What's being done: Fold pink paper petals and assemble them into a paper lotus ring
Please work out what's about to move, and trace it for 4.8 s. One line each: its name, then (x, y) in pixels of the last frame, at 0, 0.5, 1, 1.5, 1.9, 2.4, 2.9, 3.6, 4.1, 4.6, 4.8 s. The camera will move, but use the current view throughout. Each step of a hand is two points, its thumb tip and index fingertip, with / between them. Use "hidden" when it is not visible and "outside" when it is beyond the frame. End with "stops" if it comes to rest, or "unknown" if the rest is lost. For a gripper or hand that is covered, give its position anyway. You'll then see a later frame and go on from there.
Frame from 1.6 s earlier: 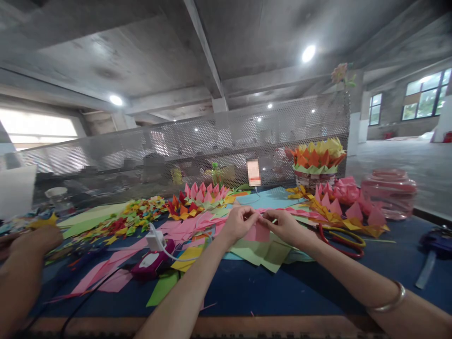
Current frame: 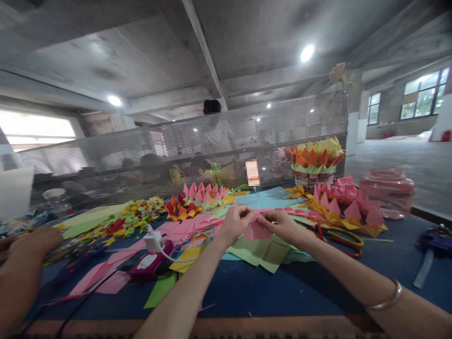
pink folded paper petal: (257, 228) (257, 231) (258, 234) (263, 225) (264, 221) (255, 210) (256, 209) stops
left hand: (256, 212)/(255, 220) (258, 213)/(258, 216) (255, 212)/(254, 218) (255, 211)/(253, 217) (262, 218)/(259, 220) (251, 211)/(250, 212) (252, 211)/(250, 211) (251, 208)/(252, 203) (253, 210)/(254, 206) stops
right hand: (259, 217)/(267, 229) (258, 221)/(266, 230) (258, 225)/(264, 232) (263, 221)/(262, 220) (264, 216)/(265, 219) (269, 207)/(266, 202) (265, 218)/(256, 212) (261, 217)/(259, 217) (264, 217)/(259, 212) (261, 218)/(255, 215) (261, 216)/(258, 213)

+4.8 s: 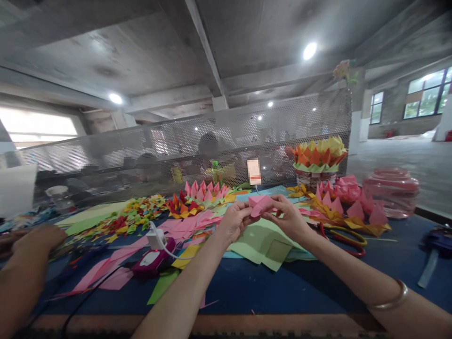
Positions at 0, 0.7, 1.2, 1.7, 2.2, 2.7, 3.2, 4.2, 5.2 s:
right hand: (263, 214)/(261, 211) (264, 213)/(267, 213) (267, 207)/(269, 211) (267, 206)/(273, 211) (268, 207)/(273, 212) (267, 207)/(273, 199) (266, 208)/(265, 212) (268, 205)/(267, 213) (265, 210)/(269, 217)

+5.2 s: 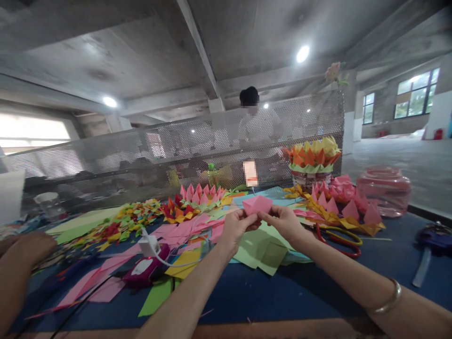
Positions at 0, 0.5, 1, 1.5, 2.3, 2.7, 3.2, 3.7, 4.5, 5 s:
pink folded paper petal: (257, 205) (259, 206) (258, 206) (256, 208) (257, 220) (257, 224) (256, 225) (255, 227) stops
left hand: (261, 215)/(259, 215) (261, 215)/(260, 222) (259, 214)/(253, 222) (253, 210)/(250, 213) (255, 214)/(252, 213) (255, 214)/(252, 215) (255, 212)/(253, 215) stops
right hand: (260, 213)/(264, 220) (260, 212)/(266, 220) (261, 211)/(266, 219) (258, 217)/(260, 223) (261, 212)/(262, 216) (261, 216)/(255, 206) (263, 216)/(253, 212) (260, 216)/(252, 214) (258, 222)/(251, 221) (260, 211)/(259, 223)

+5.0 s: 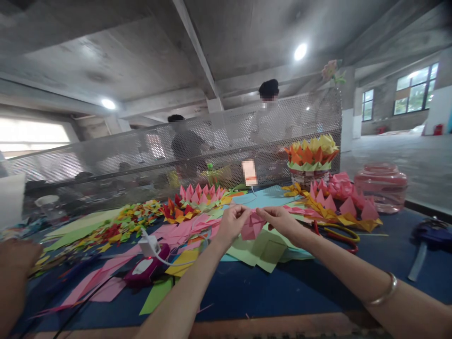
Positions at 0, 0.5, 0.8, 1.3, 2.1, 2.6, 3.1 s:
pink folded paper petal: (251, 225) (252, 228) (251, 229) (251, 225) (253, 229) (254, 228) (244, 213)
left hand: (252, 211)/(252, 216) (255, 212)/(253, 221) (256, 213)/(253, 220) (250, 209)/(246, 217) (254, 212)/(251, 220) (257, 216)/(253, 220) (243, 204)/(240, 207)
right hand: (258, 209)/(258, 221) (257, 214)/(262, 224) (256, 215)/(263, 225) (258, 213)/(263, 223) (256, 216)/(263, 225) (263, 208)/(262, 213) (256, 214)/(253, 224)

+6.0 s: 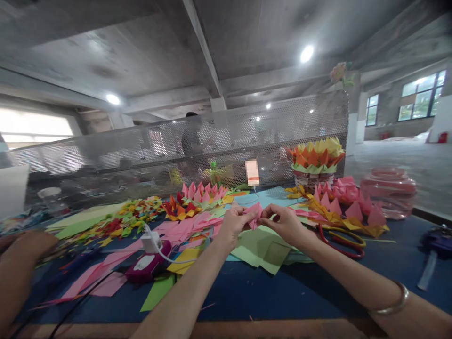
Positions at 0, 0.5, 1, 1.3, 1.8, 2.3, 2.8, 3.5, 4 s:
right hand: (260, 219)/(264, 221) (260, 220)/(265, 222) (258, 219)/(265, 214) (259, 217)/(264, 206) (258, 215)/(255, 227) (254, 223)/(254, 231) (257, 220)/(255, 229) (255, 224)/(263, 232) (260, 214)/(264, 221)

